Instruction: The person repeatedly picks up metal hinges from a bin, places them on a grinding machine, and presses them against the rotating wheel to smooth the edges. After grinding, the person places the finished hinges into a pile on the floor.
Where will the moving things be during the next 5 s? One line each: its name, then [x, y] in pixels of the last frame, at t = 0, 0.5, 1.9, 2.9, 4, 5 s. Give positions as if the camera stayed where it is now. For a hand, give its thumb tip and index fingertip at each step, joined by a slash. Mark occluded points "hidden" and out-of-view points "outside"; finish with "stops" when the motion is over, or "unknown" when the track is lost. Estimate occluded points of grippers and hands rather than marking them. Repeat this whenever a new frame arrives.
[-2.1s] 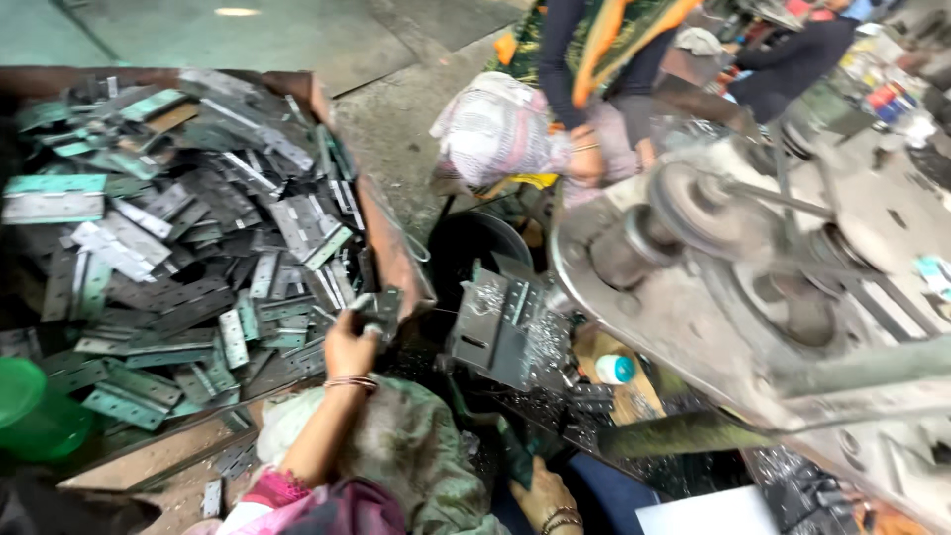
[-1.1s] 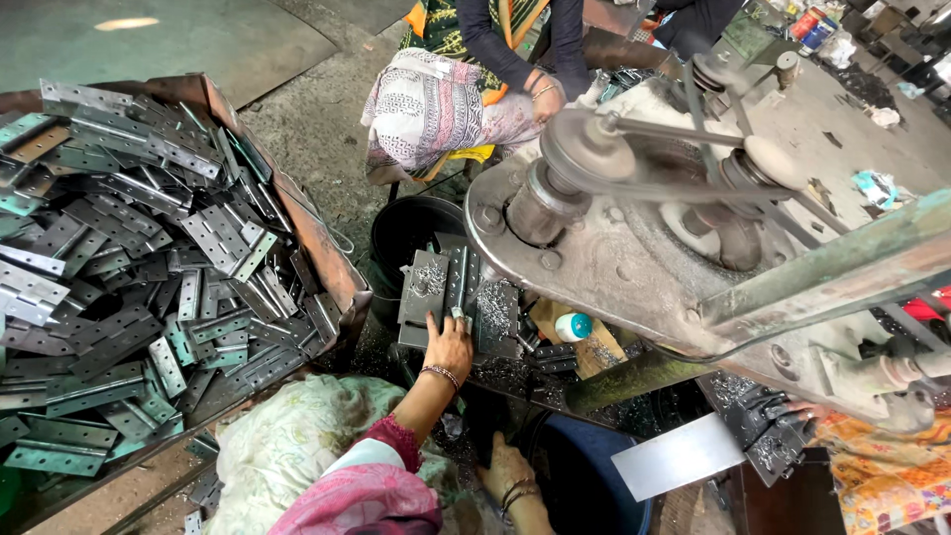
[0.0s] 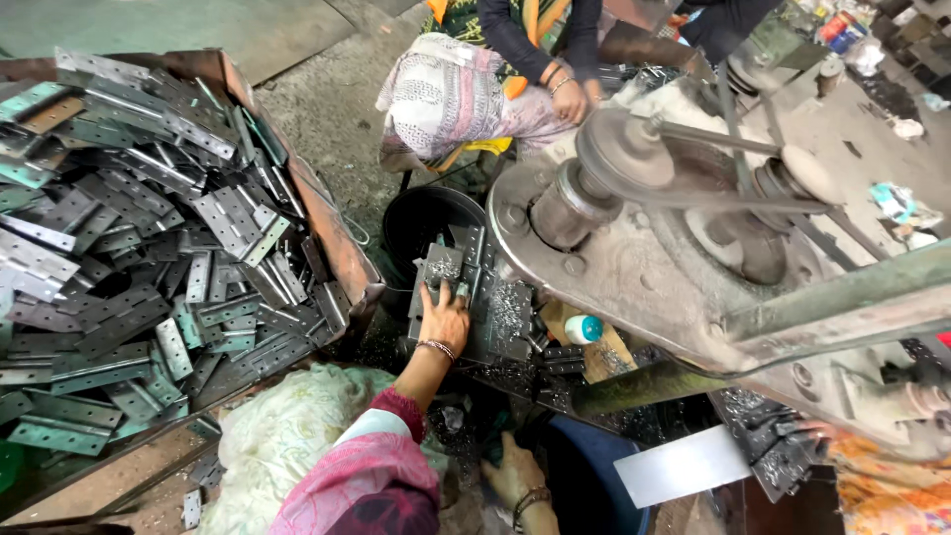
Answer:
steel hinge: [471, 267] [474, 287] [455, 341] [470, 327] [471, 293] [467, 276]
drill press lever with dark green grip: [499, 440] [492, 446] [499, 437] hidden [485, 459] [484, 459]
left hand: [469, 316]/[465, 304] [464, 323]/[463, 305] [460, 368]/[463, 345] [459, 359]/[458, 338] [461, 330]/[459, 314] [465, 317]/[468, 294]
right hand: [482, 469]/[506, 437] [475, 470]/[500, 439] [483, 451]/[506, 424] [476, 384]/[477, 358] [469, 479]/[497, 443] [462, 472]/[494, 430]

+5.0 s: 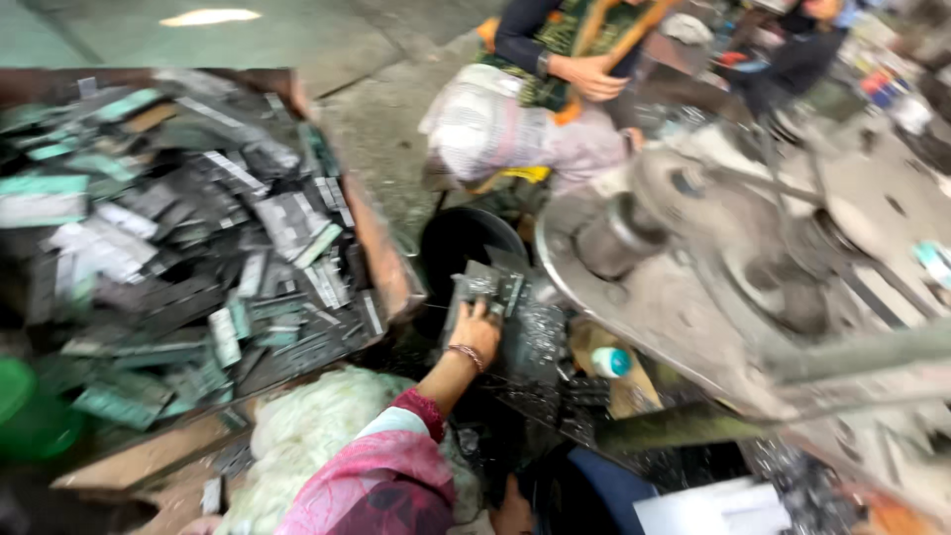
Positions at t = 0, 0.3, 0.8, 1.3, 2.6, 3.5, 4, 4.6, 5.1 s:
steel hinge: [504, 294] [410, 302] hidden hidden hidden hidden hidden hidden hidden
steel hinge: [224, 337] [224, 337] [219, 321] [228, 340] [225, 354] [512, 313] [511, 307] [510, 307] [508, 290]
drill press lever with dark green grip: [502, 481] [517, 461] [520, 452] [519, 452] [518, 461] [518, 463] [506, 479] [497, 485] [497, 485]
left hand: [499, 335]/[504, 313] [420, 312]/[424, 296] [234, 325]/[223, 314] [250, 346]/[227, 327] [251, 348]/[214, 338] [512, 376]/[510, 347] [509, 367]/[514, 342] [501, 364]/[514, 335] [500, 348]/[502, 331]
right hand: [479, 492]/[514, 453] [505, 482]/[530, 445] [504, 472]/[530, 431] [508, 475]/[532, 441] [507, 481]/[527, 449] [504, 487]/[530, 457] [489, 498]/[517, 473] [481, 492]/[507, 468] [481, 498]/[509, 471]

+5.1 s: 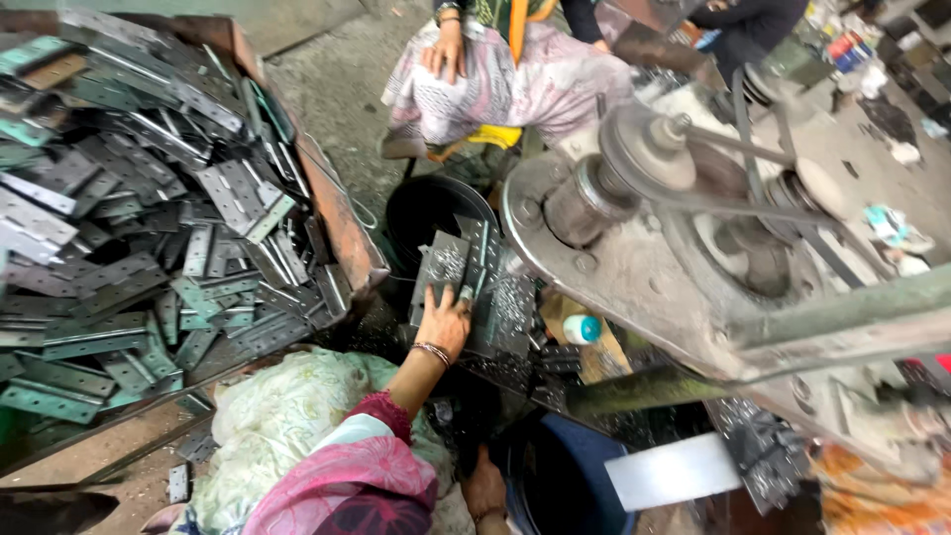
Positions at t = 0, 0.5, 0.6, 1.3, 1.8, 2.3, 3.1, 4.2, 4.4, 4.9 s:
steel hinge: [475, 260] [481, 278] [483, 275] [482, 262] [466, 329] [473, 360] [469, 324] [470, 299] [468, 296] [475, 280]
drill press lever with dark green grip: [470, 453] [473, 453] [472, 451] [468, 452] [483, 434] [507, 413] hidden [468, 454] [480, 447] [480, 444]
left hand: [468, 319]/[470, 302] [467, 303]/[467, 291] [467, 302]/[469, 289] [477, 291]/[476, 279] [452, 368]/[450, 352] [471, 365]/[477, 345] [468, 356]/[463, 333] [471, 340]/[464, 327] [467, 333]/[462, 320] [465, 317]/[463, 301]
right hand: [454, 467]/[481, 439] [459, 462]/[489, 436] [452, 464]/[481, 442] [452, 460]/[483, 433] [472, 462]/[493, 435] [493, 415]/[512, 391] [472, 401]/[483, 372] [453, 467]/[479, 437] [468, 466]/[490, 441] [463, 465]/[492, 435]

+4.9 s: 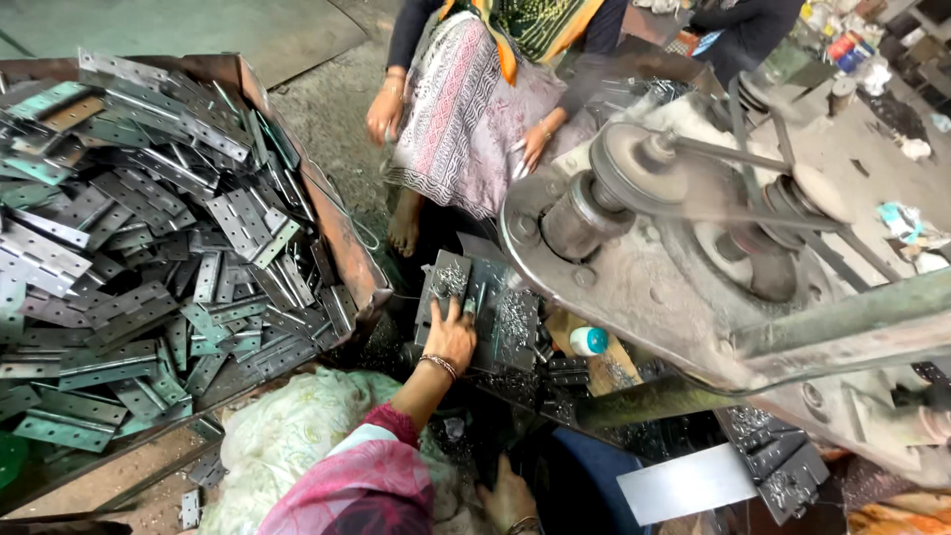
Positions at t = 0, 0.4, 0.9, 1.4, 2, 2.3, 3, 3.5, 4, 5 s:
steel hinge: [480, 296] [482, 283] [481, 278] [351, 297] hidden hidden hidden hidden hidden hidden
steel hinge: [107, 369] [107, 369] [107, 369] [107, 369] [107, 369] [132, 332] [479, 303] [482, 307] [481, 296] [481, 295]
drill press lever with dark green grip: [492, 461] [481, 469] [481, 467] [501, 432] [505, 434] [503, 437] [499, 449] [497, 449] [498, 449] [479, 471]
left hand: [471, 333]/[469, 318] [472, 317]/[470, 303] [477, 312]/[473, 300] [361, 308]/[363, 294] [136, 376]/[129, 345] [144, 334]/[147, 317] [477, 378]/[478, 348] [476, 381]/[488, 344] [477, 361]/[483, 335] [482, 353]/[484, 330]
right hand: [475, 483]/[504, 452] [464, 487]/[497, 450] [460, 478]/[492, 444] [487, 457]/[509, 421] [489, 454]/[513, 424] [489, 456]/[511, 423] [487, 470]/[510, 444] [485, 473]/[506, 452] [487, 475]/[510, 445] [455, 485]/[493, 452]

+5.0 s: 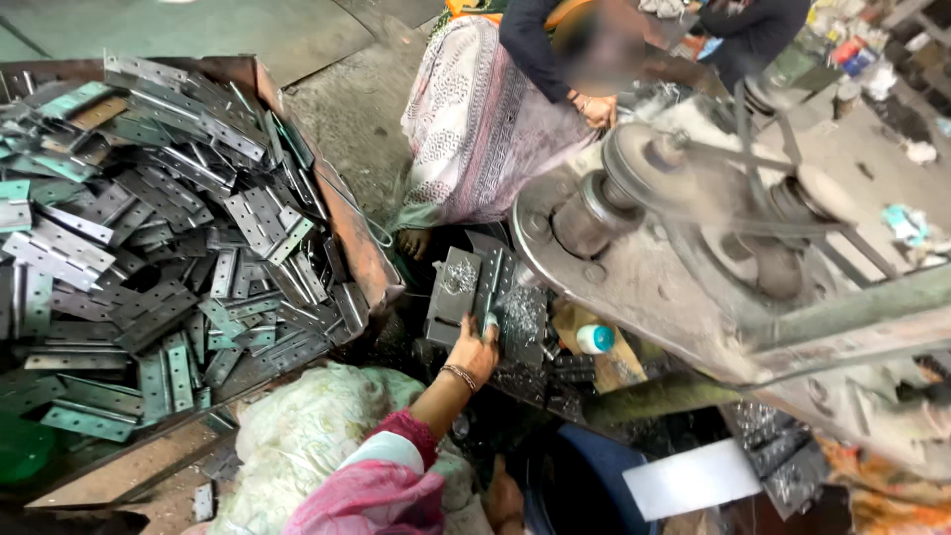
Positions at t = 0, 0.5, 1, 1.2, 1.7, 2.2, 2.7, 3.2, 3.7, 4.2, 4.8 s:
steel hinge: [493, 291] [495, 277] [490, 269] [491, 284] [494, 273] [488, 289] [477, 349] [524, 341] [488, 316] stops
drill press lever with dark green grip: [489, 465] [496, 459] [507, 448] [489, 464] [494, 464] [505, 446] [508, 441] [506, 426] [503, 410] [496, 460] [488, 462]
left hand: [494, 348]/[495, 326] [490, 332]/[484, 320] [484, 319]/[480, 310] [486, 313]/[483, 302] [493, 298]/[489, 291] [484, 322]/[483, 306] [477, 383]/[479, 361] [493, 334]/[494, 316] [484, 364]/[481, 347] [487, 353]/[481, 340] [485, 355]/[479, 343]
right hand: [465, 479]/[502, 447] [485, 476]/[513, 441] [494, 477]/[517, 447] [474, 476]/[504, 446] [484, 473]/[511, 443] [493, 472]/[516, 444] [497, 454]/[519, 435] [541, 359]/[548, 351] [499, 421]/[510, 396] [486, 481]/[510, 455] [472, 481]/[500, 450]

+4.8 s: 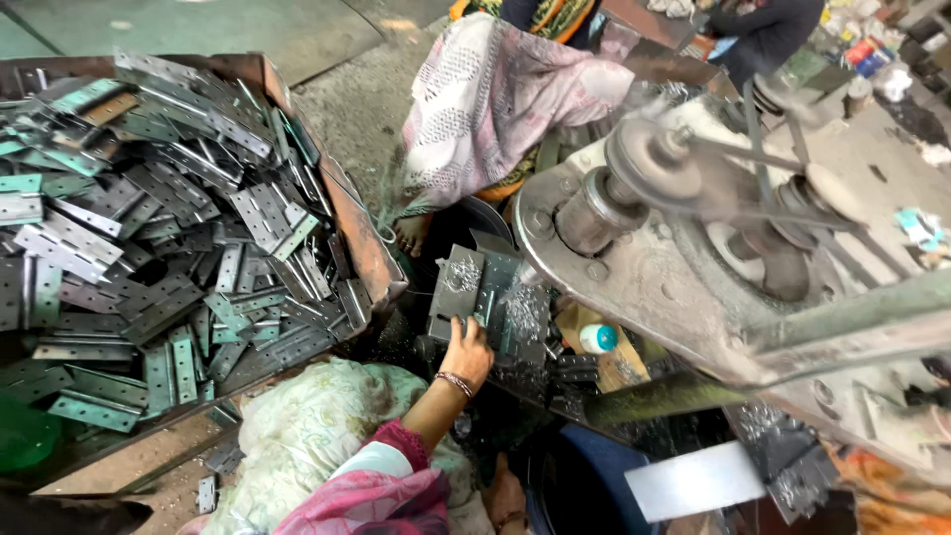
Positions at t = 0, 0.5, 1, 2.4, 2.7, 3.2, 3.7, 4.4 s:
steel hinge: [487, 308] [492, 297] [493, 284] hidden hidden hidden hidden hidden
steel hinge: [224, 361] [224, 361] [224, 361] hidden [207, 353] [284, 322] [492, 300] [493, 292]
drill press lever with dark green grip: [490, 461] [492, 464] [501, 455] [513, 420] [516, 420] [503, 428] [509, 437] [508, 438]
left hand: [488, 353]/[481, 341] [488, 336]/[484, 324] [488, 317]/[486, 306] [255, 330]/[249, 320] [203, 357]/[195, 341] [280, 309]/[279, 290] [498, 375]/[503, 345] [481, 352]/[504, 324]
right hand: [474, 479]/[502, 449] [477, 479]/[506, 449] [488, 475]/[515, 446] [503, 442]/[527, 414] [504, 443]/[531, 413] [498, 453]/[520, 435] [499, 461]/[520, 437] [498, 461]/[519, 440]

